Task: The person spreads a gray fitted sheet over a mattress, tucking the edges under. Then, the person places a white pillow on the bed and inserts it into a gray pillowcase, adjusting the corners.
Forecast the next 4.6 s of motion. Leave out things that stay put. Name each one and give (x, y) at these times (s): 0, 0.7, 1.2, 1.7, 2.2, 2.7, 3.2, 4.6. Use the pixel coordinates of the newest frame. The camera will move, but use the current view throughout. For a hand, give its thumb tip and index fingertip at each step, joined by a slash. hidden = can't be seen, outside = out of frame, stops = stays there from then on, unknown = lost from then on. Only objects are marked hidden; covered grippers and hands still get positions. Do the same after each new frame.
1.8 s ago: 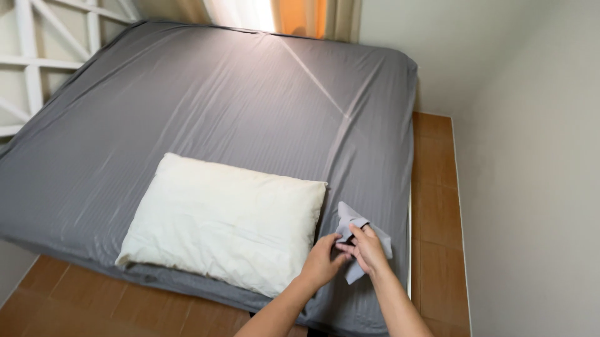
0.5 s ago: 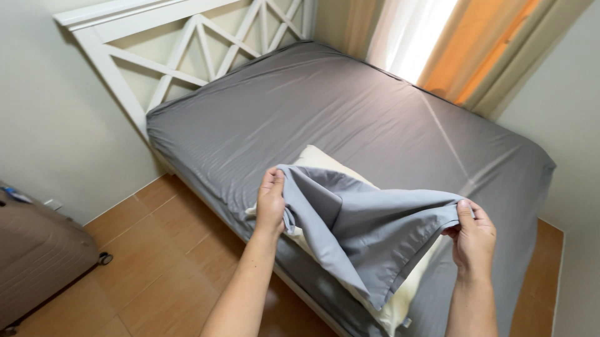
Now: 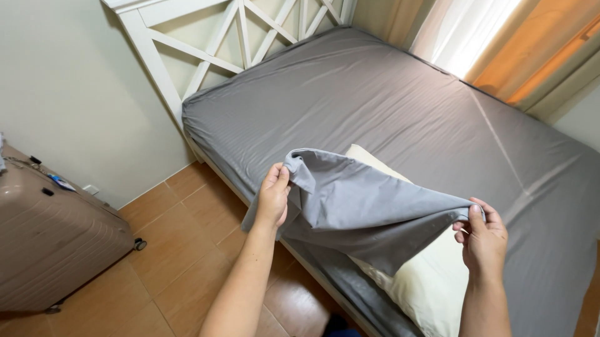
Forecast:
gray pillowcase: (361, 206) (352, 126) (323, 92) (297, 140) (299, 145) (300, 143) (298, 139) (305, 139)
left hand: (284, 168)/(293, 167) (304, 83)/(298, 89) (266, 72)/(266, 72) (313, 180)/(312, 182) (312, 182)/(311, 184) (310, 179)/(310, 183) (322, 174)/(315, 176) (309, 143)/(308, 147)
right hand: (477, 206)/(472, 201) (441, 110)/(441, 107) (379, 142)/(378, 141) (283, 183)/(281, 181) (329, 192)/(325, 194) (325, 182)/(321, 182) (319, 181)/(316, 183) (345, 147)/(340, 151)

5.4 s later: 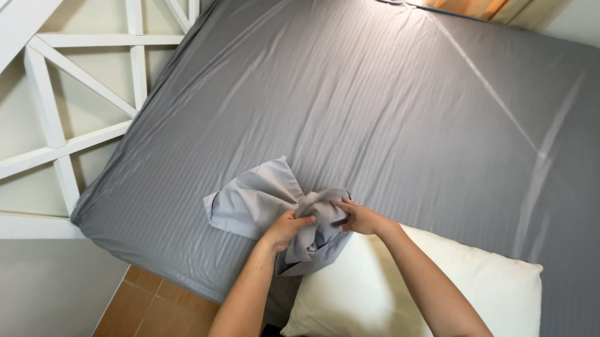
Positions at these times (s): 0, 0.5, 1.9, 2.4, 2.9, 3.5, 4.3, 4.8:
gray pillowcase: (286, 213) (267, 201) (301, 220) (300, 216) (291, 222) (331, 214) (326, 205) (301, 201)
white pillow: (417, 290) (406, 278) (437, 304) (428, 290) (436, 305) (446, 307) (435, 286) (434, 281)
left hand: (316, 223)/(319, 220) (264, 184)/(267, 180) (381, 249)/(376, 245) (375, 229)/(367, 230) (368, 227)/(367, 225) (360, 267)/(357, 249) (322, 262)/(323, 250) (323, 236)/(327, 234)
right hand: (342, 231)/(332, 202) (335, 245)/(348, 209) (386, 251)/(386, 241) (405, 243)/(414, 223) (396, 265)/(398, 253) (420, 248)/(421, 239) (339, 292)/(333, 297) (371, 241)/(359, 235)

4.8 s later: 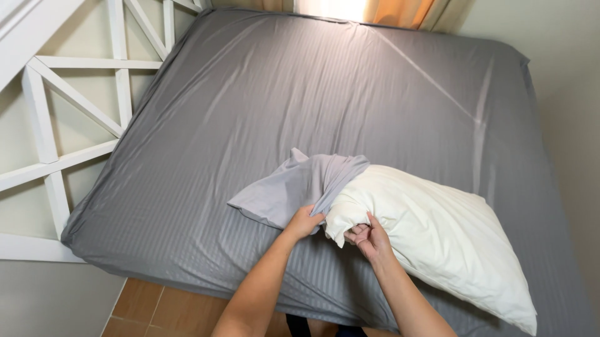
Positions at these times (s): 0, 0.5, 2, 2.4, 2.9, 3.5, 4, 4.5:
gray pillowcase: (300, 185) (315, 197) (321, 197) (326, 200) (328, 194) (337, 203) (352, 204) (346, 201)
white pillow: (427, 234) (446, 224) (443, 233) (453, 243) (452, 257) (438, 287) (451, 270) (444, 270)
left hand: (324, 214)/(327, 213) (366, 221)/(370, 212) (376, 202)/(358, 201) (377, 201)/(377, 200) (372, 196)/(364, 194) (390, 238)/(391, 234) (390, 249)/(382, 225) (383, 226)/(378, 218)
right hand: (368, 212)/(356, 210) (367, 195)/(365, 197) (402, 211)/(403, 206) (405, 216)/(401, 212) (390, 243)/(389, 231) (376, 258)/(375, 244) (401, 234)/(411, 219) (419, 256)/(433, 214)

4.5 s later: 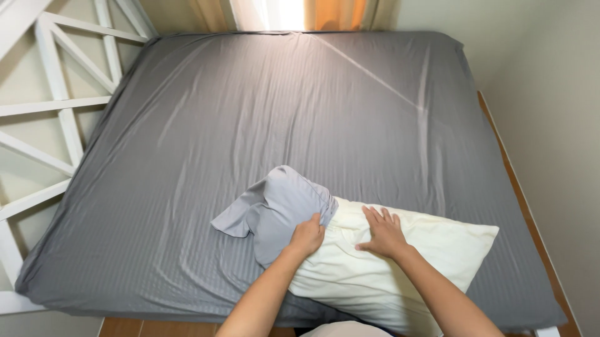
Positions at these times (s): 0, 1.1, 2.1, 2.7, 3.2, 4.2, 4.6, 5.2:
gray pillowcase: (284, 208) (308, 193) (292, 193) (282, 184) (282, 177) (313, 171) (315, 172) (324, 182)
white pillow: (375, 257) (391, 237) (371, 233) (368, 215) (367, 214) (390, 221) (393, 225) (403, 236)
left hand: (321, 226)/(318, 219) (340, 215)/(340, 196) (303, 244)/(301, 239) (298, 205)/(289, 203) (310, 189)/(302, 182) (357, 181)/(356, 171) (359, 184)/(341, 170) (374, 215)/(373, 199)
right hand: (355, 248)/(364, 206) (368, 211)/(367, 193) (312, 283)/(320, 245) (338, 224)/(340, 209) (374, 189)/(371, 171) (348, 200)/(344, 195) (384, 240)/(386, 207) (381, 218)/(377, 200)

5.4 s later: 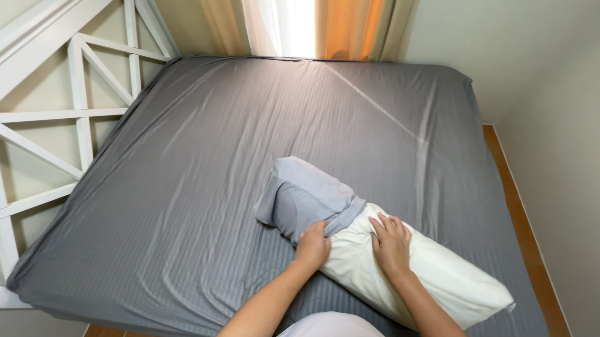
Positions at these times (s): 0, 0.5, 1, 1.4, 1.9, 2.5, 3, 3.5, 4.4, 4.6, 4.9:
gray pillowcase: (307, 197) (305, 199) (299, 207) (262, 235) (264, 241) (284, 215) (285, 210) (281, 216) (260, 188) (267, 188) (272, 181)
white pillow: (384, 257) (384, 258) (394, 268) (364, 277) (355, 274) (360, 280) (353, 251) (364, 254) (322, 247) (317, 242) (315, 237)
left hand: (330, 239)/(327, 223) (312, 239)/(311, 234) (356, 240)/(361, 231) (365, 232)/(353, 231) (320, 233)/(321, 231) (361, 247)/(359, 241) (302, 257)/(297, 252) (325, 268)/(326, 269) (283, 230)/(284, 221) (286, 231)/(279, 224) (292, 221)/(288, 220)
right hand: (373, 235)/(371, 218) (348, 263)/(360, 237) (363, 243)/(359, 234) (356, 247)/(351, 247) (365, 243)/(368, 218) (366, 250)/(363, 241) (349, 283)/(349, 268) (314, 310)/(331, 269) (353, 242)/(356, 237) (344, 236)/(353, 224) (318, 275)/(321, 235)

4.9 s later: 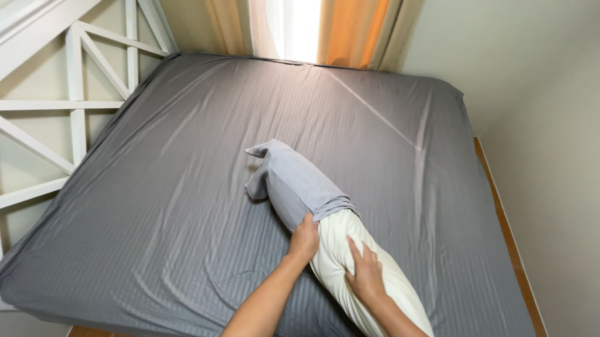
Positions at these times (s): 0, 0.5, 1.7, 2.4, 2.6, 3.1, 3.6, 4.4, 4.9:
gray pillowcase: (298, 183) (289, 202) (326, 214) (332, 190) (334, 194) (332, 198) (344, 184) (350, 179) (339, 194)
white pillow: (342, 239) (370, 257) (407, 256) (413, 229) (412, 234) (419, 235) (415, 220) (422, 205) (411, 253)
left hand: (317, 222)/(312, 221) (352, 224)/(348, 217) (400, 246)/(397, 245) (363, 240)/(359, 236) (375, 237)/(366, 237) (395, 238)/(393, 240) (371, 248)/(366, 239) (375, 234)/(369, 232) (415, 212)/(407, 215)
right hand: (344, 276)/(349, 237) (344, 252)/(346, 234) (392, 267)/(387, 256) (407, 231)/(412, 210) (405, 255)/(403, 219) (409, 233)/(413, 229) (408, 266)/(406, 246) (420, 231)/(420, 223) (421, 221)/(420, 216)

